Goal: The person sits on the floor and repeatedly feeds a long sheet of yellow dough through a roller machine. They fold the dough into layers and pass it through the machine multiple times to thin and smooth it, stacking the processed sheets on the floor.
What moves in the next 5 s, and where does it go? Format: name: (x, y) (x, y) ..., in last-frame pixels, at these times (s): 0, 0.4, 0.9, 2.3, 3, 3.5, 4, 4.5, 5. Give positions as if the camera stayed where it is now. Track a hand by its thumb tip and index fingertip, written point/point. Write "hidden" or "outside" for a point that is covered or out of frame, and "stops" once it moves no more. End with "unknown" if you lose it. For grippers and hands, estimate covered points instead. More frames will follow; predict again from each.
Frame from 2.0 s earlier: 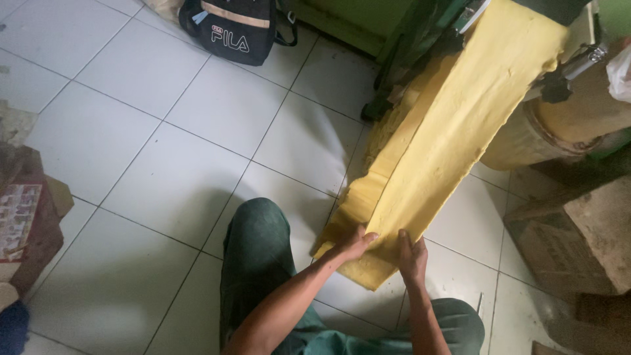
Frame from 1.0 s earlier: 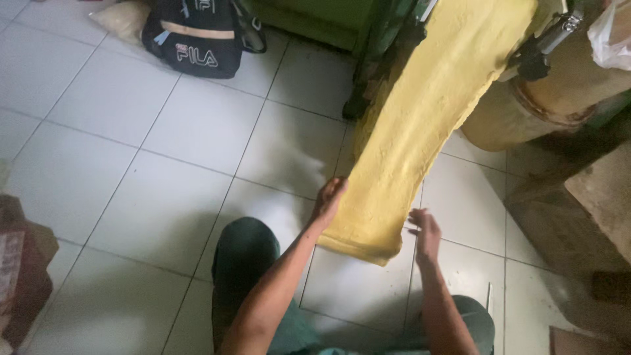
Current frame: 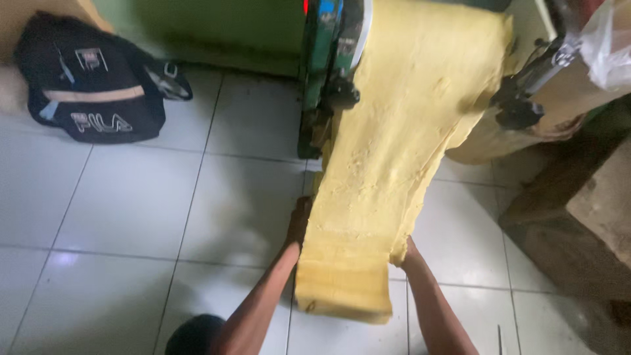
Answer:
long yellow dough sheet: (385, 158) (381, 165) (386, 181) (396, 194) (395, 187) (387, 180) (394, 203) (380, 195) (379, 192)
left hand: (329, 197)/(333, 194) (301, 258)/(305, 248) outside/(331, 324) outside/(339, 354) (359, 333)/(341, 319) (362, 306)/(340, 284) outside/(359, 331) (345, 352)/(346, 324) (339, 346)/(339, 325)
right hand: (375, 225)/(375, 206) (396, 279)/(393, 256) (403, 324)/(382, 304) (385, 350)/(378, 339) (388, 324)/(378, 314) (375, 309)/(369, 300) outside/(384, 335) (357, 354)/(354, 340) (351, 350)/(347, 340)

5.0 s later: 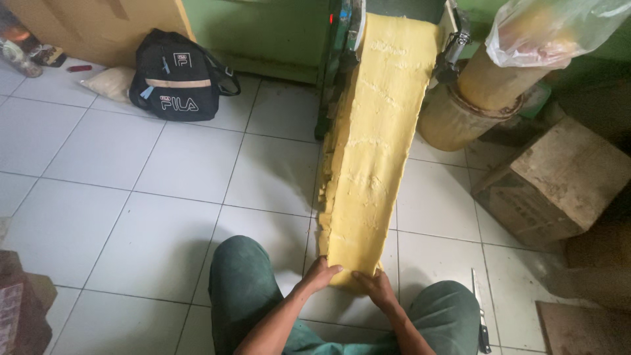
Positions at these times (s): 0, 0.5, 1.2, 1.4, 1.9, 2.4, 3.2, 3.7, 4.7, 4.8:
long yellow dough sheet: (375, 153) (374, 153) (376, 144) (373, 146) (377, 154) (373, 154) (374, 143) (375, 140) (378, 123) (378, 121)
left hand: (345, 265)/(345, 255) (346, 263)/(346, 255) (352, 263)/(350, 248) (350, 264)/(348, 246) (339, 291)/(352, 256) (337, 279)/(342, 262) (344, 257)/(340, 243) (349, 250)/(346, 238) (355, 216)/(350, 205) (356, 213)/(352, 202)
right hand: (353, 271)/(350, 268) (354, 269)/(352, 268) (357, 261)/(357, 255) (358, 261)/(356, 258) (370, 270)/(364, 260) (361, 284)/(358, 272) (353, 255)/(350, 250) (355, 245)/(352, 243) (364, 205)/(358, 207) (365, 201)/(359, 203)

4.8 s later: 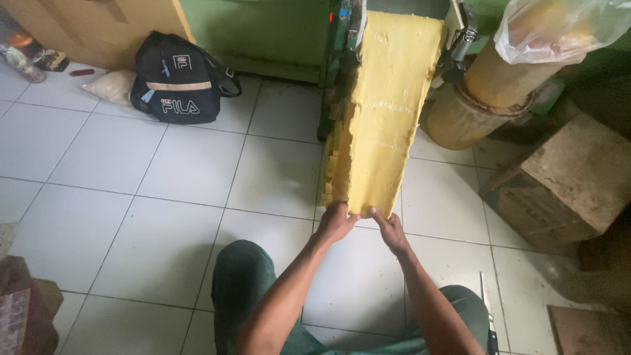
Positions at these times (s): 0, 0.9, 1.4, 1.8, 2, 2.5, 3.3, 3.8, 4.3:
long yellow dough sheet: (383, 120) (386, 110) (386, 106) (386, 104) (386, 101) (388, 104) (375, 129) (367, 157) (367, 157)
left hand: (360, 216)/(355, 205) (365, 167)/(361, 165) (363, 161)/(359, 156) (365, 148)/(360, 142) (369, 139)/(364, 136) (366, 106)/(356, 96) (351, 133)/(361, 126) (350, 315)/(358, 312) (374, 305)/(383, 290)
right hand: (369, 204)/(363, 205) (386, 167)/(383, 163) (382, 160)/(379, 157) (384, 146)/(380, 143) (387, 135)/(383, 132) (407, 111)/(416, 97) (405, 116)/(413, 117) (404, 274)/(425, 279) (388, 230)/(391, 227)

